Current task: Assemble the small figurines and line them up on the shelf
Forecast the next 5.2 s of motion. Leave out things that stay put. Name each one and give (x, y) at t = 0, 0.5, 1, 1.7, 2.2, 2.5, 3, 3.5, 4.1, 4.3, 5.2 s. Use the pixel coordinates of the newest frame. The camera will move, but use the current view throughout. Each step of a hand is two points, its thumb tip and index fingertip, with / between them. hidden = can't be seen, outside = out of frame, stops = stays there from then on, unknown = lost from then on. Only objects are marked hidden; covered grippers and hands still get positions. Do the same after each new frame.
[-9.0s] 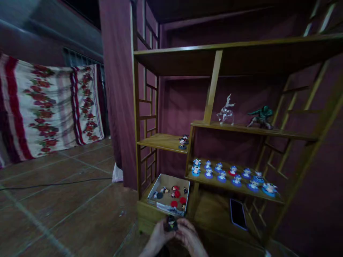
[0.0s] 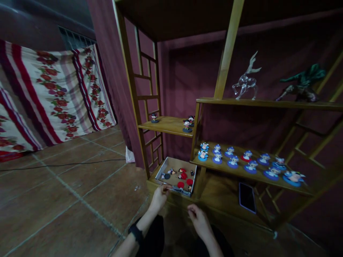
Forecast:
round dark gray figurine base: (167, 176) (167, 176) (167, 176) (167, 171) (166, 168) (159, 166) (162, 164) (163, 163) (175, 172) (179, 182) (182, 201)
small black-haired doll figure: (180, 176) (180, 176) (180, 176) (180, 176) (180, 176) (180, 176) (180, 176) (179, 171) (185, 185) (189, 190) (190, 200)
left hand: (169, 191)/(172, 188) (161, 171)/(163, 169) (168, 170)/(170, 169) (171, 177)/(172, 174) (163, 167)/(167, 167) (156, 166)/(160, 165) (160, 163)/(162, 163) (162, 163)/(164, 163) (172, 172)/(176, 172) (176, 181)/(178, 182) (180, 201)/(182, 202)
right hand: (190, 211)/(187, 210) (187, 189)/(186, 189) (183, 183)/(181, 182) (184, 186)/(181, 186) (184, 186)/(181, 185) (185, 182)/(183, 182) (181, 175)/(179, 174) (177, 173)/(178, 171) (186, 185)/(186, 182) (188, 191)/(190, 188) (187, 204)/(189, 197)

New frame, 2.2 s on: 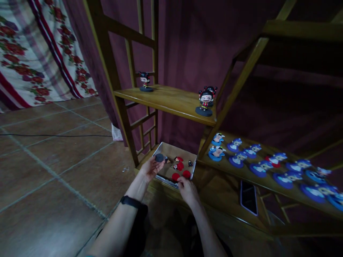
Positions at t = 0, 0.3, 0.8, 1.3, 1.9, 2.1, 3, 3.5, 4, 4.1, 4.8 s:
round dark gray figurine base: (159, 158) (150, 155) (154, 152) (156, 152) (171, 166) (176, 181) (179, 208) (177, 208) (177, 211) (178, 211) (178, 218)
small black-haired doll figure: (175, 166) (175, 166) (175, 166) (175, 162) (184, 185) (189, 194) (190, 209) (186, 208) (186, 209) (186, 210) (186, 212)
left hand: (156, 157)/(160, 158) (146, 155)/(151, 153) (152, 151)/(155, 151) (155, 152)/(157, 151) (168, 166)/(172, 166) (172, 181)/(175, 181) (177, 210)/(178, 211) (176, 208)/(177, 210) (178, 211)/(178, 211) (178, 211)/(178, 211) (179, 214)/(176, 215)
right hand: (181, 184)/(177, 181) (182, 179)/(180, 177) (178, 167)/(175, 165) (173, 165)/(174, 161) (185, 188)/(186, 182) (189, 199)/(191, 194) (187, 218)/(188, 205) (184, 216)/(186, 204) (183, 214)/(185, 203) (183, 215)/(185, 204) (184, 220)/(184, 206)

